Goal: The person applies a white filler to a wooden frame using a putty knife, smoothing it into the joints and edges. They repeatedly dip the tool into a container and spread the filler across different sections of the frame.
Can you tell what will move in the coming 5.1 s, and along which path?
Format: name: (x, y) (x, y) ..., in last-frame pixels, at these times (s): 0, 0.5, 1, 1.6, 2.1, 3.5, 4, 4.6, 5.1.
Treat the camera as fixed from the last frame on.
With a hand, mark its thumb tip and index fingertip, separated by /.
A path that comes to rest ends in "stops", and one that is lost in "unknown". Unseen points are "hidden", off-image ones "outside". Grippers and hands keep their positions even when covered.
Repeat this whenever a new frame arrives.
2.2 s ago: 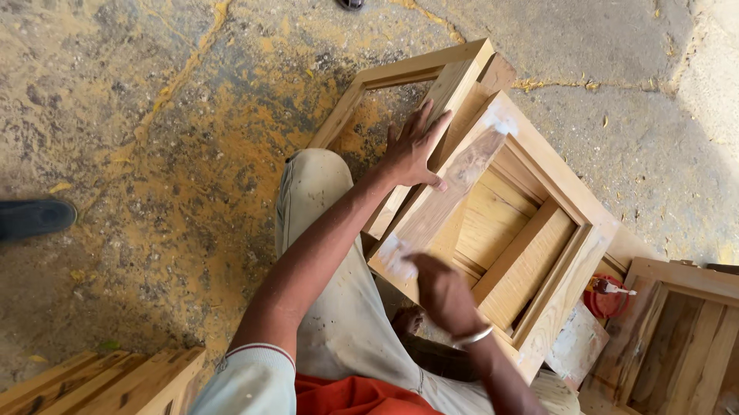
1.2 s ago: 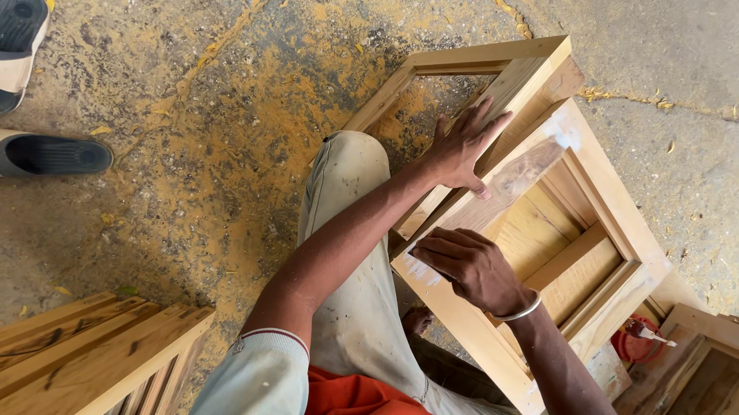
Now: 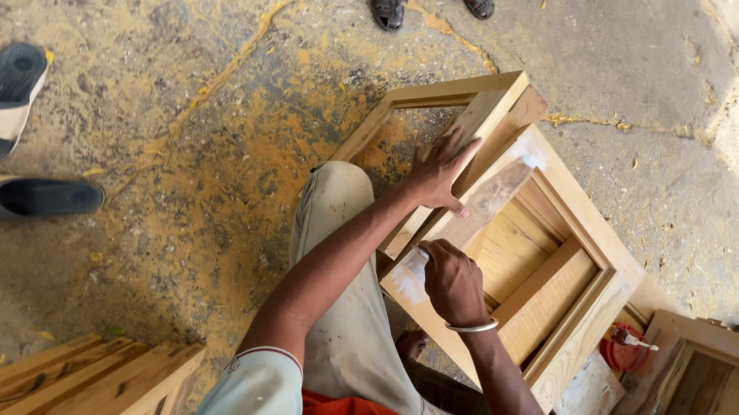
dark metal putty knife: (424, 252) (409, 276) (392, 298) (438, 279) (426, 276) (447, 277) (399, 289) (476, 294) (443, 281)
left hand: (463, 220)/(477, 139) (464, 221)/(479, 139) (463, 223)/(479, 140) (462, 225)/(479, 144) (460, 225)/(474, 143) (462, 224)/(479, 142) (463, 218)/(473, 134) (461, 209)/(478, 149) (363, 290)/(373, 262)
right hand: (435, 261)/(421, 245) (419, 285)/(403, 271) (405, 302)/(397, 291) (442, 296)/(430, 279) (428, 308)/(414, 297) (455, 296)/(446, 278) (405, 299)/(394, 289) (475, 296)/(469, 284) (437, 286)/(431, 275)

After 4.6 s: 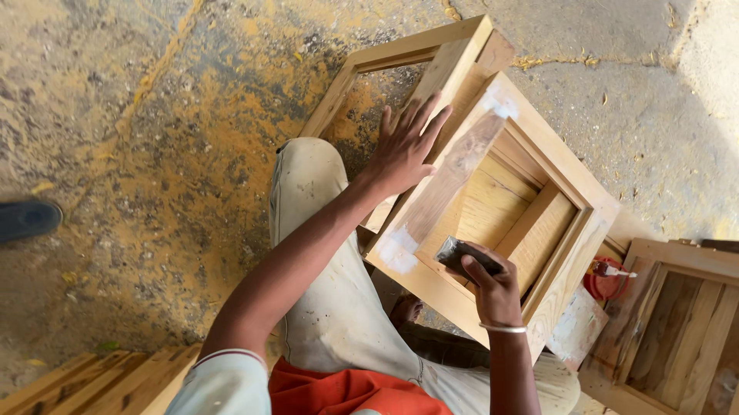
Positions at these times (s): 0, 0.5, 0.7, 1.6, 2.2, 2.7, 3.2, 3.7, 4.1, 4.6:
dark metal putty knife: (465, 256) (431, 248) (426, 250) (445, 271) (616, 385) (579, 407) (589, 412) outside outside (525, 414)
left hand: (439, 171)/(445, 104) (347, 273)/(351, 244) (348, 268)/(350, 235) (391, 253)/(391, 227) (468, 281)/(479, 269) (485, 299)/(495, 290) (513, 297)/(520, 288) outside/(590, 410) outside outside
right hand: (465, 259)/(458, 247) (425, 255)/(417, 245) (422, 257)/(415, 250) (456, 288)/(448, 273) (608, 396)/(618, 380) (577, 409)/(576, 399) (589, 413)/(590, 408) outside outside outside/(522, 388)

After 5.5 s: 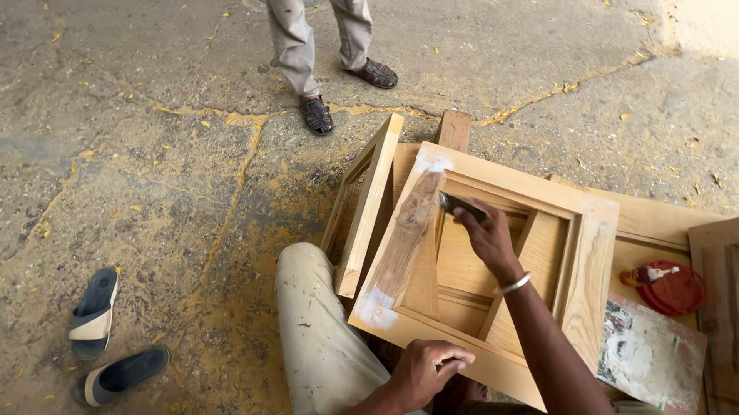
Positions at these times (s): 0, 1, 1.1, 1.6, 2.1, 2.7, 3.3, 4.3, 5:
dark metal putty knife: (460, 206) (408, 196) (406, 197) (417, 183) (403, 193) (406, 185) (563, 267) outside (714, 348)
left hand: (464, 364)/(469, 357) (470, 376)/(473, 371) (474, 377)/(476, 372) (467, 380)/(471, 380) (469, 366)/(472, 368) (474, 393)/(467, 390) (478, 391)/(471, 383) (707, 334)/(706, 331) (652, 310)/(659, 280)
right hand: (456, 213)/(452, 207) (423, 187)/(415, 191) (421, 190)/(413, 194) (430, 179)/(423, 181) (419, 191)/(409, 194) (420, 184)/(414, 186) (564, 266)/(560, 255) outside (690, 359)/(669, 344)

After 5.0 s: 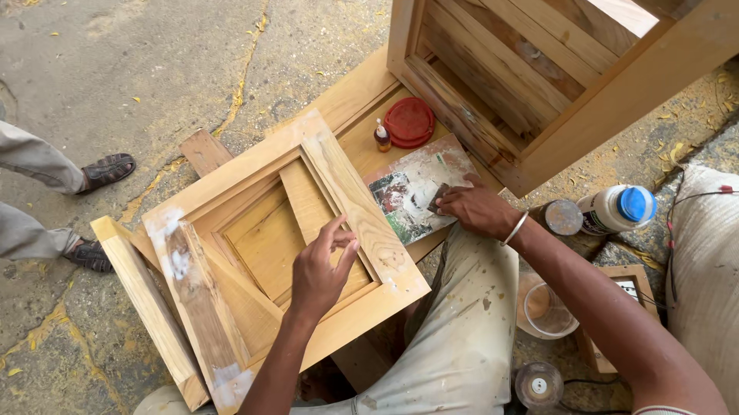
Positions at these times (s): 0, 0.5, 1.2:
dark metal putty knife: (445, 198) (467, 180) (451, 213)
left hand: (355, 245)/(343, 218) (318, 363)/(290, 335) (331, 362)/(320, 322)
right hand: (451, 212)/(438, 211) (464, 176)/(467, 172) (416, 275)/(414, 262)

